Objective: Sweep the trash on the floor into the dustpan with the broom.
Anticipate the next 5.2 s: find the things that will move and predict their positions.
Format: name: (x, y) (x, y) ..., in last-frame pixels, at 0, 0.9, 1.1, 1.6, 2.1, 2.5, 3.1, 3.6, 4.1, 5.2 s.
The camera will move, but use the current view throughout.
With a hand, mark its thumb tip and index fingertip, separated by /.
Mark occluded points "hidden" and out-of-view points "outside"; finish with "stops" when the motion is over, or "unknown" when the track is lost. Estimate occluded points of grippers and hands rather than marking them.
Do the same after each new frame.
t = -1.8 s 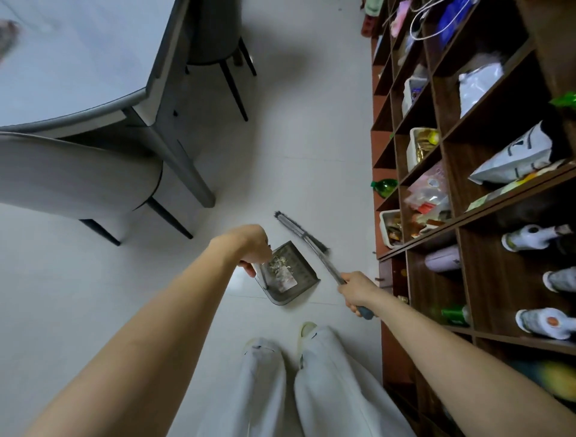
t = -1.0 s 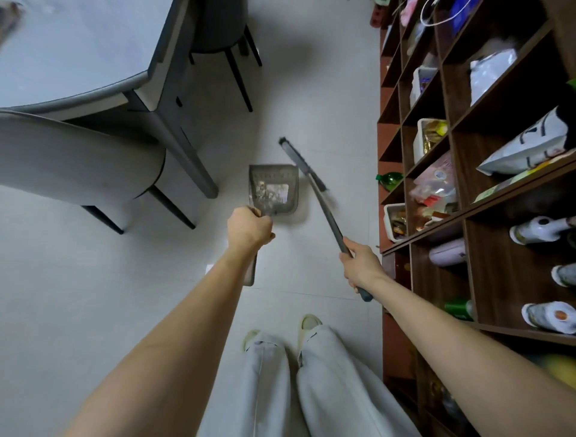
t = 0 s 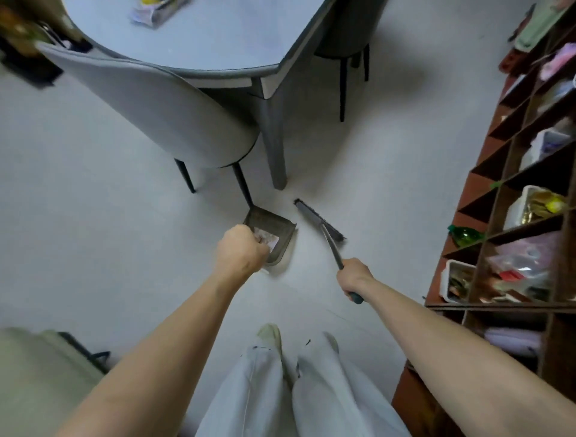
grey long-handled broom: (328, 236) (250, 262) (264, 281) (291, 281) (299, 276) (268, 288) (266, 271) (274, 237) (410, 167) (351, 66)
grey long-handled dustpan: (269, 237) (172, 235) (183, 241) (201, 297) (214, 294) (214, 288) (199, 280) (237, 255) (352, 157) (368, 74)
left hand: (251, 251)/(255, 255) (178, 256)/(181, 254) (181, 259)/(183, 257) (200, 256)/(196, 261) (215, 250)/(213, 258) (220, 243)/(217, 249) (199, 241)/(196, 246) (244, 216)/(252, 223) (329, 125)/(342, 132) (360, 61)/(363, 68)
right hand: (352, 280)/(340, 282) (302, 270)/(296, 268) (321, 281)/(315, 278) (346, 309)/(342, 311) (320, 324)/(315, 319) (281, 320)/(282, 316) (273, 320)/(267, 309) (286, 274)/(293, 263) (425, 209)/(422, 206) (380, 84)/(377, 88)

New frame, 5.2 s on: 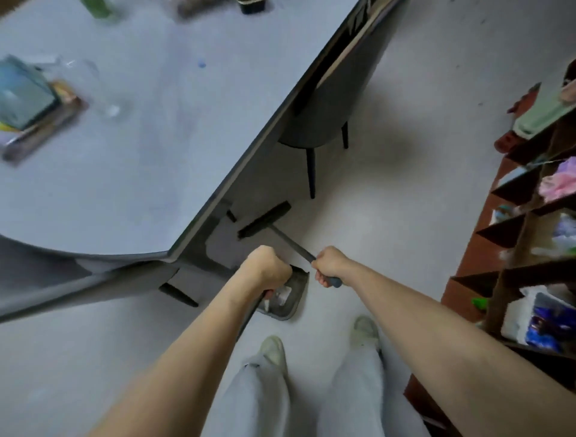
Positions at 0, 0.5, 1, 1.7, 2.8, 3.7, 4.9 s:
grey long-handled broom: (281, 234) (348, 229) (358, 270) outside (328, 376) (414, 266) (295, 189)
grey long-handled dustpan: (284, 295) (325, 273) (332, 337) outside outside (365, 273) (285, 212)
left hand: (275, 273)/(281, 280) (302, 244)/(307, 249) (286, 324)/(298, 321) outside outside (349, 245)/(355, 249) (286, 185)/(288, 191)
right hand: (316, 266)/(314, 270) (399, 251)/(390, 250) (419, 279)/(405, 271) (300, 436)/(297, 427) (391, 366)/(379, 354) (478, 285)/(460, 280) (335, 208)/(332, 213)

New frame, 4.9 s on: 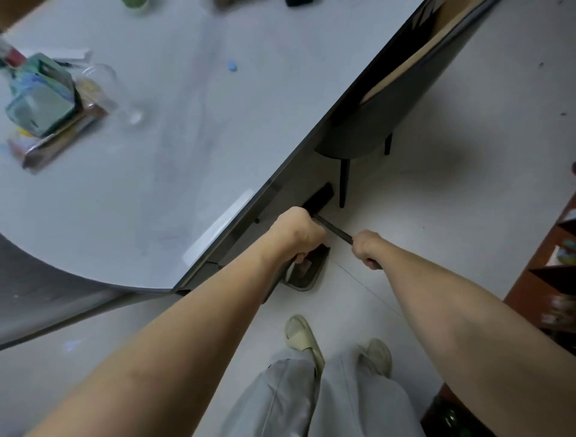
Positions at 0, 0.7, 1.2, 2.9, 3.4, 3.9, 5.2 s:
grey long-handled broom: (324, 221) (427, 268) (557, 300) (536, 184) (537, 313) (572, 361) outside
grey long-handled dustpan: (304, 268) (386, 297) (485, 271) (538, 99) outside outside outside
left hand: (310, 235)/(312, 243) (384, 253)/(388, 263) (486, 240)/(483, 247) (523, 98)/(532, 103) outside outside outside
right hand: (367, 253)/(362, 255) (500, 320)/(484, 312) outside/(568, 376) (524, 215)/(534, 204) (529, 337)/(525, 327) (527, 351)/(555, 346) outside

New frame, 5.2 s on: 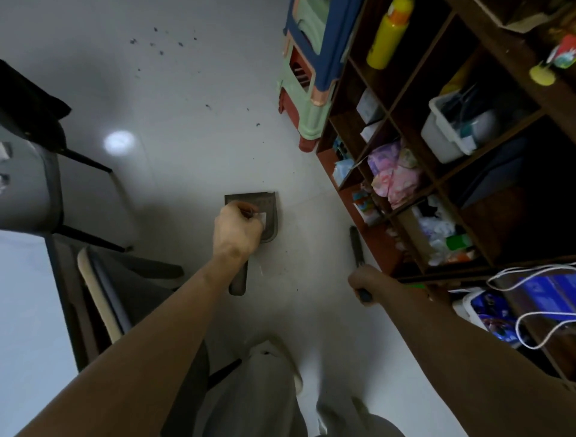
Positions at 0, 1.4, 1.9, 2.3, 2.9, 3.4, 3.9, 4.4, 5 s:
grey long-handled broom: (359, 257) (403, 389) (358, 364) (345, 304) outside outside outside outside outside
grey long-handled dustpan: (256, 216) (349, 371) (332, 414) (332, 395) outside outside outside outside outside
left hand: (256, 213)/(257, 210) (332, 386)/(330, 368) outside/(324, 425) (308, 416)/(308, 399) outside outside outside outside outside
right hand: (354, 287)/(355, 281) (449, 341)/(460, 350) (404, 319)/(387, 319) (395, 284)/(380, 280) (440, 401)/(418, 387) outside outside outside outside

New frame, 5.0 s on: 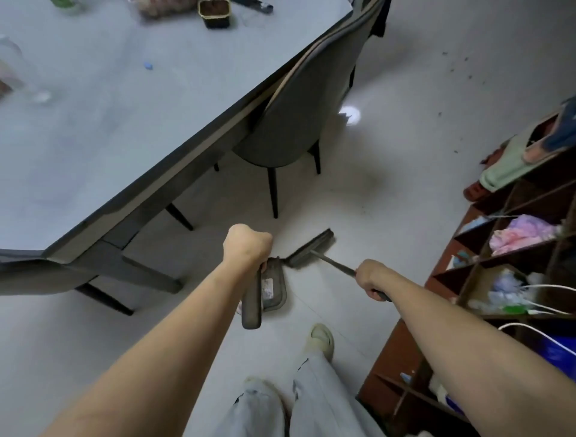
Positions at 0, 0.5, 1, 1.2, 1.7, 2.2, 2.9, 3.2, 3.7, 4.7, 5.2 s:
grey long-handled broom: (320, 256) (333, 188) (312, 173) (301, 177) (337, 179) (327, 178) (348, 205) (368, 199) (439, 144) (462, 117) (390, 89)
grey long-handled dustpan: (268, 287) (272, 187) (280, 161) (274, 163) (280, 162) (278, 157) (318, 194) (342, 175) (418, 141) (446, 121) (424, 101)
left hand: (255, 247)/(261, 252) (304, 197)/(304, 194) (314, 185)/(316, 179) (319, 183)/(317, 178) (330, 167)/(330, 169) (321, 175)/(316, 174) (315, 159)/(323, 162) (348, 156)/(354, 158) (403, 120)/(413, 123) (429, 101)/(440, 99) (416, 93)/(424, 90)
right hand: (362, 283)/(358, 284) (377, 218)/(366, 212) (331, 186)/(325, 182) (319, 190)/(314, 188) (366, 199)/(357, 196) (360, 204)/(351, 202) (418, 214)/(399, 214) (427, 202)/(413, 205) (498, 149)/(479, 154) (515, 130)/(500, 135) (421, 113)/(412, 115)

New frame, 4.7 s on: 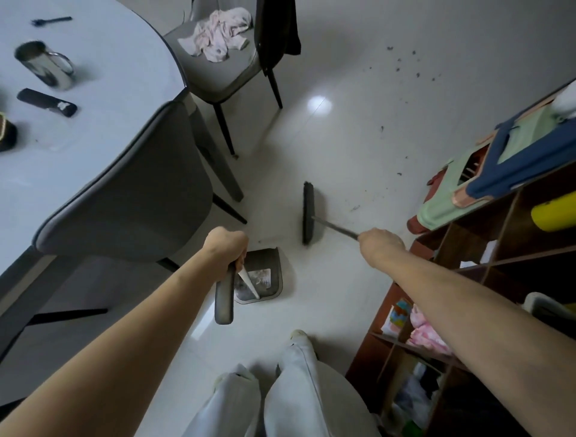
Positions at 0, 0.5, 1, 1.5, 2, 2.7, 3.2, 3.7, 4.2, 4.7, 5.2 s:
grey long-handled broom: (320, 222) (243, 182) (258, 189) (263, 171) (333, 167) (340, 164) (340, 137) (370, 128) (330, 127) (362, 118) (319, 174)
grey long-handled dustpan: (256, 277) (236, 242) (215, 215) (235, 205) (294, 184) (314, 174) (327, 150) (342, 141) (328, 132) (321, 106) (322, 62)
left hand: (237, 247)/(244, 250) (233, 225)/(233, 229) (218, 199)/(216, 202) (233, 184)/(236, 187) (283, 159)/(291, 156) (299, 150)/(313, 147) (307, 132)/(313, 130) (316, 123)/(324, 120) (307, 120)/(312, 123) (307, 102)/(317, 101) (301, 91)/(312, 84)
right hand: (376, 244)/(368, 241) (279, 212)/(276, 208) (292, 208)/(292, 208) (312, 195)/(304, 193) (385, 166)/(377, 172) (389, 156)/(380, 161) (399, 134)/(382, 138) (415, 128)/(404, 133) (377, 139)/(368, 143) (413, 123)/(403, 128) (378, 165)/(365, 171)

